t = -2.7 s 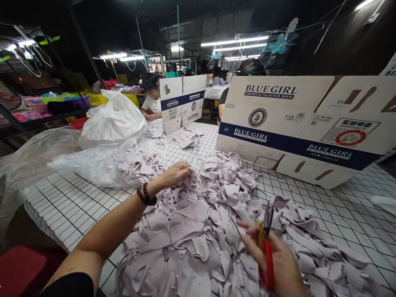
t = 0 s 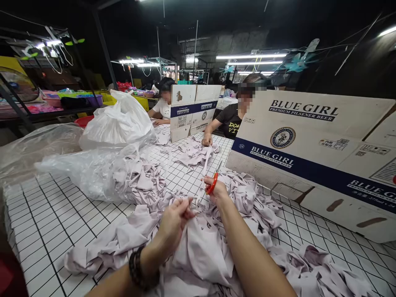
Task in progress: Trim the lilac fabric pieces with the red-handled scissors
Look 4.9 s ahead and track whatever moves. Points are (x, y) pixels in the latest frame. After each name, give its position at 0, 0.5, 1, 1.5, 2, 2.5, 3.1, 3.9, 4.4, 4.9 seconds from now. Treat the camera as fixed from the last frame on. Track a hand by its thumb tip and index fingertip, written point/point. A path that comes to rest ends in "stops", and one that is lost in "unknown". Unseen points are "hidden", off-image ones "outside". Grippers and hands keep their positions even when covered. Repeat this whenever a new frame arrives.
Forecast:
red and yellow handled scissors: (213, 181) (225, 196) (246, 222) outside outside outside outside outside outside outside
lilac fabric piece with straps: (199, 235) (207, 211) (205, 209) outside hidden hidden outside outside outside outside
left hand: (194, 197)/(194, 202) (206, 176)/(207, 179) (202, 168)/(205, 173) outside unknown

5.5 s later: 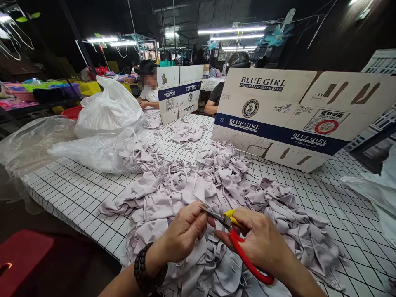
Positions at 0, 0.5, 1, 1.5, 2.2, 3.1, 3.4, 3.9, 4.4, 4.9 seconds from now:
red and yellow handled scissors: (233, 230) (244, 225) (238, 226) (206, 187) (216, 218) (220, 209) (228, 204) (232, 219) (228, 212) (237, 231)
lilac fabric piece with straps: (209, 228) (213, 233) (211, 217) (203, 210) (201, 208) (198, 205) (202, 203) (199, 203) (205, 202) (197, 201)
left hand: (207, 213)/(213, 228) (212, 216)/(216, 232) (228, 273)/(233, 283) (210, 247)/(207, 261) unknown
right hand: (218, 232)/(243, 237) (236, 216)/(229, 237) (225, 220)/(231, 221) (200, 182)/(199, 182) (222, 214)/(220, 222) (206, 212)/(208, 202) (212, 205)/(214, 200) (214, 219)/(216, 211) (211, 211)/(214, 207) (224, 236)/(238, 232)

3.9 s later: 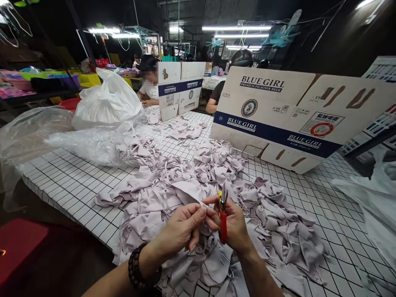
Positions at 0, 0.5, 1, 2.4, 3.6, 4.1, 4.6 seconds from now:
red and yellow handled scissors: (223, 213) (220, 207) (227, 225) (224, 225) (241, 210) (210, 197) (210, 199)
lilac fabric piece with straps: (192, 196) (197, 196) (189, 194) (188, 195) (193, 126) hidden hidden
lilac fabric piece with straps: hidden hidden hidden hidden hidden (192, 190) (193, 215)
left hand: (207, 208)/(215, 216) (205, 201)/(210, 211) (205, 203)/(207, 216) (205, 205)/(206, 217) (174, 111)/(190, 128) (188, 197)/(185, 190) (193, 209)/(187, 213)
right hand: (206, 212)/(208, 205) (203, 205)/(207, 202) (214, 229)/(228, 226) (216, 225)/(235, 233) (225, 205)/(229, 217) (198, 200)/(203, 197) (194, 209)/(201, 199)

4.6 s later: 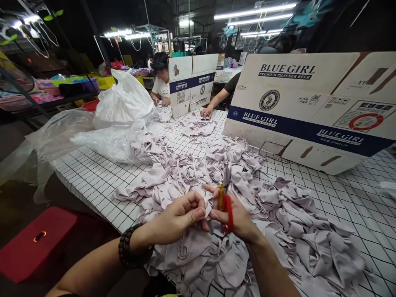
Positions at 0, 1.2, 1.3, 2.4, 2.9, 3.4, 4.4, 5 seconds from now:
red and yellow handled scissors: (225, 200) (241, 205) (238, 209) (244, 237) (244, 240) (244, 241) (282, 184) (283, 202)
lilac fabric piece with straps: (207, 216) (218, 204) (218, 209) (218, 221) (220, 224) (219, 226) (205, 190) (242, 239)
left hand: (207, 211)/(201, 214) (212, 201)/(214, 211) (214, 204)/(216, 216) (212, 213)/(219, 227) (218, 211)/(222, 226) (220, 212)/(223, 228) (163, 151)/(162, 160) outside
right hand: (207, 210)/(214, 199) (220, 207)/(225, 203) (219, 212)/(225, 209) (230, 233)/(247, 235) (232, 233)/(255, 247) (231, 235)/(260, 251) (254, 182)/(264, 185) (264, 194)/(274, 200)

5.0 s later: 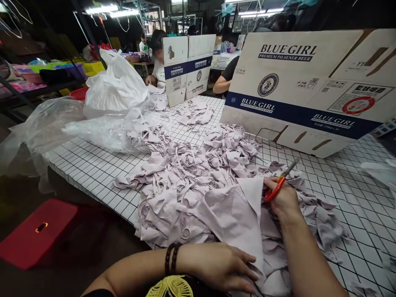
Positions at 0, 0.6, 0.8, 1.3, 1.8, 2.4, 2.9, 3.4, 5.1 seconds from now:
red and yellow handled scissors: (279, 182) (242, 219) (242, 218) (258, 216) (284, 228) (273, 241) (272, 240) (270, 241) hidden
lilac fabric piece with straps: (240, 216) (229, 213) (231, 220) (229, 226) (254, 210) (252, 205) (252, 206) (252, 206) (167, 112)
left hand: outside (213, 226)/(205, 230) (214, 226)/(213, 228) (236, 220)/(234, 231) (262, 214)/(260, 226) (245, 207)/(250, 220) (245, 207)/(248, 220) (246, 208)/(248, 221) (166, 85)/(167, 91)
right hand: (261, 176)/(270, 182) (225, 223)/(231, 216) (226, 219)/(230, 212) (236, 225)/(242, 212) (254, 216)/(267, 220) (256, 236)/(279, 244) (255, 233)/(277, 242) (256, 234)/(276, 246) unknown

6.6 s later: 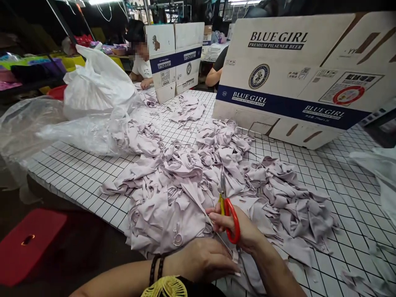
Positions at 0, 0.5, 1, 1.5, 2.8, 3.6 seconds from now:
red and yellow handled scissors: (226, 209) (224, 228) (211, 205) (223, 199) (223, 228) (222, 229)
lilac fabric piece with straps: (201, 208) (197, 200) (186, 192) (193, 197) (197, 212) (197, 214)
left hand: (236, 278)/(240, 275) (211, 217)/(212, 219) (198, 212)/(204, 219) (190, 205)/(199, 207) (197, 210)/(199, 222) (195, 210)/(200, 223)
right hand: (209, 216)/(215, 215) (206, 233)/(216, 230) (194, 208)/(201, 202) (201, 200)/(209, 199) (211, 227)/(230, 231) (212, 229)/(236, 237)

